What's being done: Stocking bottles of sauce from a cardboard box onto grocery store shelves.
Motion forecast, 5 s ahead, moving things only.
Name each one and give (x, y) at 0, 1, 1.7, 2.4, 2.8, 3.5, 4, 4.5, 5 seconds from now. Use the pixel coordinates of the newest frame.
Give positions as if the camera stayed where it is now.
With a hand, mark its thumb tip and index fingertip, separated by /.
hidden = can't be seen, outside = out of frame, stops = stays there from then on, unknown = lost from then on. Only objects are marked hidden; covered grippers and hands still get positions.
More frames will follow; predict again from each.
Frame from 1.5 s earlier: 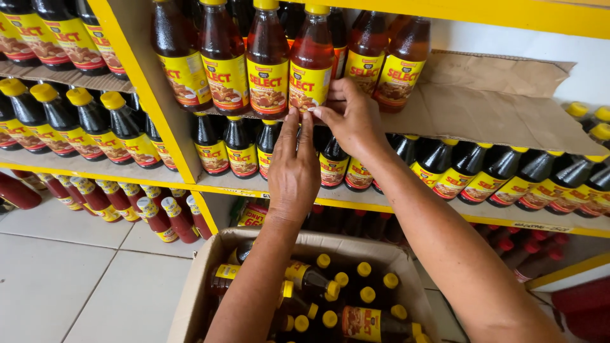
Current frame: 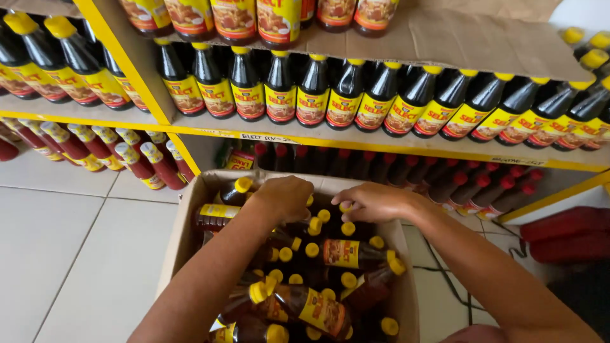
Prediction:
amber sauce bottle with yellow cap: (221, 215) (242, 225) (240, 216) (318, 152) (335, 109) (348, 30) outside outside outside
left hand: (305, 217)/(304, 199) (218, 211)/(218, 202) (214, 207)/(214, 203) (306, 208)/(294, 164) (328, 168)/(317, 124) (337, 106)/(319, 58) (338, 55)/(306, 1) (328, 45)/(304, 3) (328, 55)/(315, 8)
right hand: (345, 221)/(336, 202) (277, 252)/(270, 249) (271, 246)/(271, 223) (313, 182)/(341, 127) (353, 137)/(352, 107) (347, 84)/(347, 50) (338, 45)/outside (334, 31)/outside (336, 21)/outside

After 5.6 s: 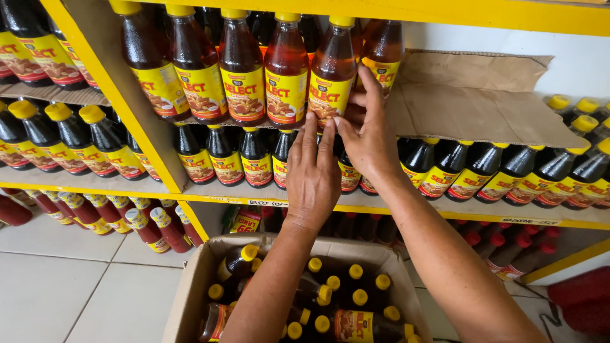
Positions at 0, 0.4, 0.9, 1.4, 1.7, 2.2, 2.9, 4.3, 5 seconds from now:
amber sauce bottle with yellow cap: (310, 289) (310, 289) (310, 289) (310, 289) (310, 289) (310, 289) (303, 295) (354, 225) (409, 126)
left hand: (328, 155)/(327, 119) (328, 157)/(325, 121) (325, 172)/(329, 134) (328, 268)/(334, 250) (318, 282)/(325, 269) (281, 278)/(282, 278) (281, 274)/(279, 275) (339, 260)/(330, 233) (394, 189)/(374, 152)
right hand: (336, 119)/(364, 70) (335, 121)/(361, 70) (339, 136)/(367, 76) (352, 251)/(341, 231) (359, 287)/(350, 269) (327, 334)/(323, 319) (293, 326)/(305, 309) (339, 261)/(363, 211) (392, 179)/(409, 133)

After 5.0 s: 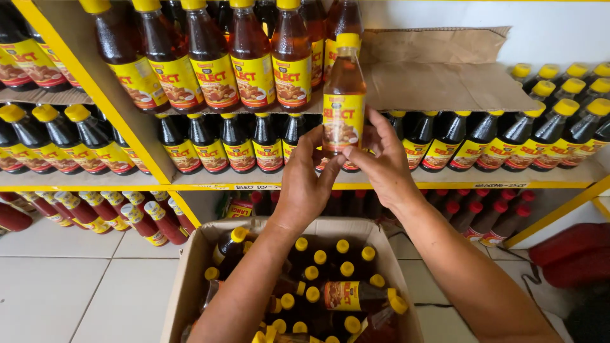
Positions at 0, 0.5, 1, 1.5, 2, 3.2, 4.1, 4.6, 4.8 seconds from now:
amber sauce bottle with yellow cap: (343, 97) (343, 66) (347, 62) (339, 60) (341, 53) (326, 113) stops
amber sauce bottle with yellow cap: (288, 285) (288, 285) (288, 285) (288, 285) (288, 285) (288, 285) (288, 285) (274, 284) (277, 287)
left hand: (345, 157)/(325, 126) (344, 126)/(321, 97) (339, 121)/(320, 91) (339, 119)/(319, 94) (338, 118)/(330, 89) (327, 145)/(328, 110) (280, 268)/(283, 254) (255, 278)/(255, 268) (255, 280)/(257, 269)
right hand: (347, 150)/(361, 107) (347, 120)/(360, 85) (347, 118)/(359, 82) (347, 111)/(361, 78) (346, 99)/(360, 80) (341, 137)/(349, 93) (315, 279)/(310, 270) (280, 322)/(270, 311) (286, 331)/(270, 313)

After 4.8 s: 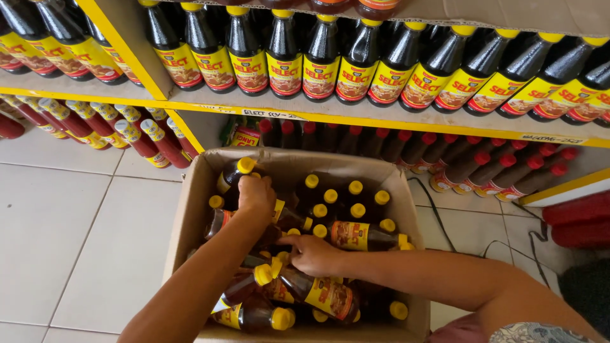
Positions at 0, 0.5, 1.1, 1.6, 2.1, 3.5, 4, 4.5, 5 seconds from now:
amber sauce bottle with yellow cap: (286, 216) (284, 216) (292, 184) (321, 153) (345, 113) outside outside outside outside
left hand: (264, 208)/(266, 197) (269, 206)/(265, 196) (265, 188)/(265, 168) (304, 189)/(291, 154) (341, 168)/(323, 125) outside outside (501, 14)/outside outside
right hand: (294, 259)/(279, 241) (293, 259)/(277, 243) (293, 217)/(290, 201) (315, 184)/(324, 152) (349, 161)/(356, 114) outside outside (515, 13)/outside outside

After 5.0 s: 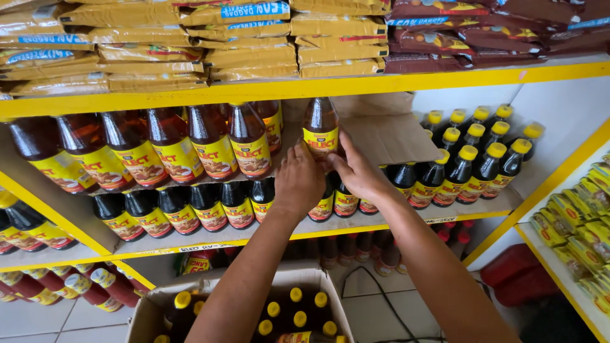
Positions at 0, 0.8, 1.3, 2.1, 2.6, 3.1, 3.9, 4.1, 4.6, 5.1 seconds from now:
amber sauce bottle with yellow cap: (320, 131) (300, 117) (296, 116) (296, 110) (296, 118) stops
left hand: (321, 164)/(299, 140) (306, 166)/(298, 137) (306, 164)/(299, 130) (313, 148)/(300, 123) (314, 157)/(307, 139) (296, 280)/(299, 268) outside outside outside outside
right hand: (329, 156)/(331, 121) (306, 140)/(319, 136) (305, 136)/(313, 133) (308, 127)/(313, 122) (313, 131)/(313, 127) (294, 230)/(291, 224) outside outside outside outside

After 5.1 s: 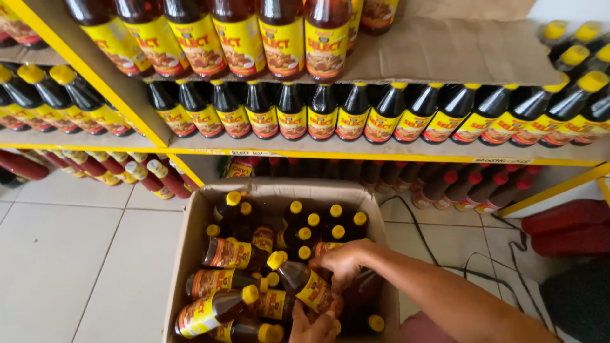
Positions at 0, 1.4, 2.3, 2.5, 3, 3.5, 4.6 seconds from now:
amber sauce bottle with yellow cap: (307, 285) (406, 22) (407, 20) (406, 18) outside (402, 3) (389, 7)
left hand: (327, 312)/(308, 288) (385, 83)/(362, 29) (382, 77)/(365, 27) (393, 68)/(374, 12) (386, 76)/(381, 35) (385, 84)/(392, 34) (378, 83)/(387, 34)
right hand: (338, 298)/(315, 278) (396, 81)/(413, 51) (399, 74)/(423, 28) (400, 67)/(419, 25) (401, 50)/(423, 23) (401, 45)/(417, 27) outside

